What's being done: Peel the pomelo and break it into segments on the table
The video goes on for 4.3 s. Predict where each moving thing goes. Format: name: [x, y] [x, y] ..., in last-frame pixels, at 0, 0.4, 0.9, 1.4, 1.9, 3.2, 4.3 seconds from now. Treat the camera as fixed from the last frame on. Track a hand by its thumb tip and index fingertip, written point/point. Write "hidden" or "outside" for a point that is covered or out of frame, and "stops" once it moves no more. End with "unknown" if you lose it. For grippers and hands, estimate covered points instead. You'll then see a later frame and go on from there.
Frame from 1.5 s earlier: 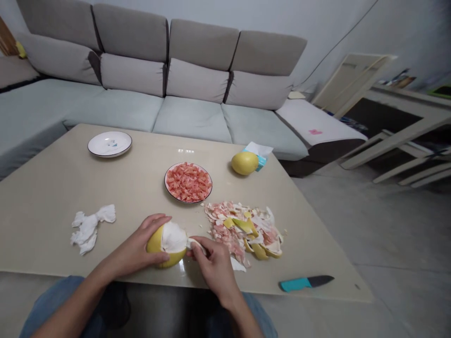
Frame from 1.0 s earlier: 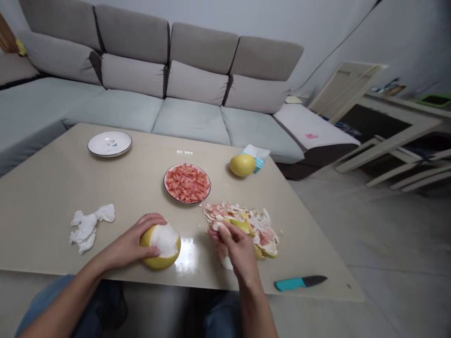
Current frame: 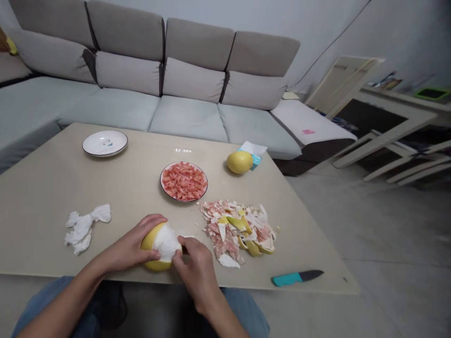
partly peeled pomelo: [161, 246] [160, 250] [159, 251] [155, 251] [153, 255] [157, 250] [166, 245]
yellow pomelo peel wedge: hidden [182, 247] [183, 241] [183, 233] [180, 238] [218, 218] [218, 218]
left hand: [160, 253]/[168, 222] [158, 258]/[168, 225] [157, 263]/[168, 227] [150, 267]/[164, 230] [147, 268]/[159, 238] [156, 249]/[157, 224] [167, 254]/[166, 233]
right hand: [183, 251]/[175, 240] [181, 249]/[174, 238] [180, 246]/[173, 241] [177, 246]/[171, 239] [173, 242]/[169, 240] [165, 254]/[170, 237] [181, 255]/[176, 235]

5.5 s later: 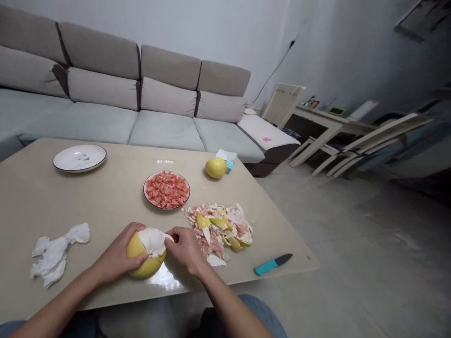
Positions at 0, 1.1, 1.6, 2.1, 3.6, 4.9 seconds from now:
partly peeled pomelo: [147, 253] [139, 261] [139, 260] [138, 266] [143, 271] [144, 267]
left hand: [146, 252]/[147, 231] [139, 265]/[146, 239] [137, 271]/[147, 243] [132, 286]/[148, 250] [135, 286]/[152, 257] [134, 279]/[152, 252]
right hand: [169, 238]/[163, 238] [157, 247]/[156, 245] [160, 247]/[153, 248] [166, 252]/[160, 253] [161, 266]/[153, 254] [161, 251]/[158, 253]

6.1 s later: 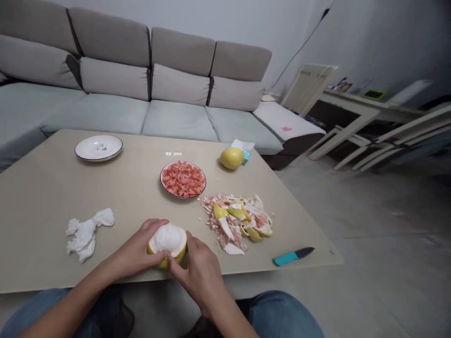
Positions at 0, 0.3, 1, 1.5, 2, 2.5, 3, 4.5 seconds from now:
yellow pomelo peel strip: hidden hidden [186, 242] [216, 223] [229, 222] stops
left hand: [163, 251]/[170, 223] [163, 255]/[172, 227] [162, 255]/[173, 228] [158, 259]/[172, 230] [158, 257]/[171, 228] [159, 256]/[173, 230] [160, 258]/[174, 232] unknown
right hand: [174, 256]/[183, 232] [183, 254]/[183, 237] [188, 246]/[177, 245] [213, 224]/[207, 219] [182, 254]/[179, 232] [185, 250]/[176, 241] [187, 247]/[179, 237] [185, 238]/[179, 239]

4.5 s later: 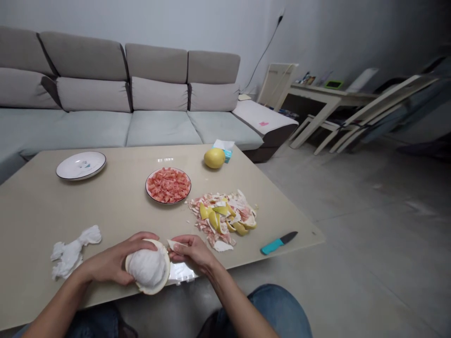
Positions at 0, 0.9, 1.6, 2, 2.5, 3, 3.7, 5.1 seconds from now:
right hand: [170, 243]/[167, 245] [188, 236]/[186, 224] [179, 254]/[171, 248] [167, 256]/[167, 245] [175, 252]/[169, 245] [175, 245]/[168, 244] [170, 242]/[164, 241] [209, 210]/[204, 198]

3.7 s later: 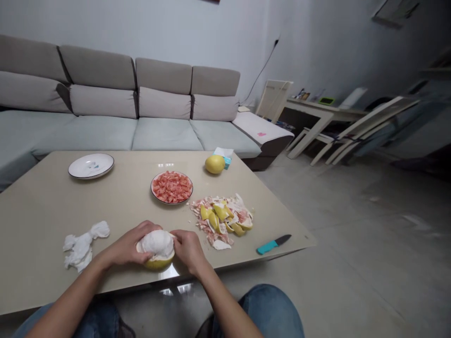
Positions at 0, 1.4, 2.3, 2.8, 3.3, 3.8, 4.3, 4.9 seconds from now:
right hand: [174, 238]/[168, 238] [210, 211]/[206, 200] [165, 256]/[168, 246] [167, 256]/[173, 254] [172, 264]/[172, 270] [172, 252]/[172, 251] [176, 251]/[169, 248] [176, 244]/[171, 243]

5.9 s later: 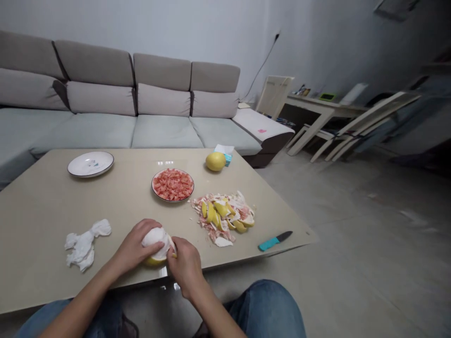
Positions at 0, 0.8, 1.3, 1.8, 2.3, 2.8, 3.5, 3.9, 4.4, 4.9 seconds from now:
partly peeled pomelo: [155, 247] [157, 247] [155, 247] [154, 246] [148, 245] [151, 244] [149, 244] stops
curved pomelo peel piece: hidden [178, 245] [171, 240] [174, 242] [163, 241] [169, 236] [168, 234] [162, 227] [217, 203] [221, 206]
left hand: [160, 242]/[162, 228] [160, 246]/[163, 228] [161, 244]/[161, 232] [157, 245]/[157, 229] [149, 250]/[154, 231] [151, 249]/[153, 229] [150, 248]/[153, 228] [147, 247]/[150, 228] [149, 244]/[150, 227] [150, 237]/[148, 223]
right hand: [173, 250]/[167, 245] [173, 246]/[168, 243] [169, 242]/[163, 239] [170, 242]/[166, 240] [162, 245]/[156, 246] [166, 240]/[157, 240] [162, 237]/[157, 240] [169, 228]/[161, 228] [219, 203]/[215, 191] [154, 268]/[158, 243]

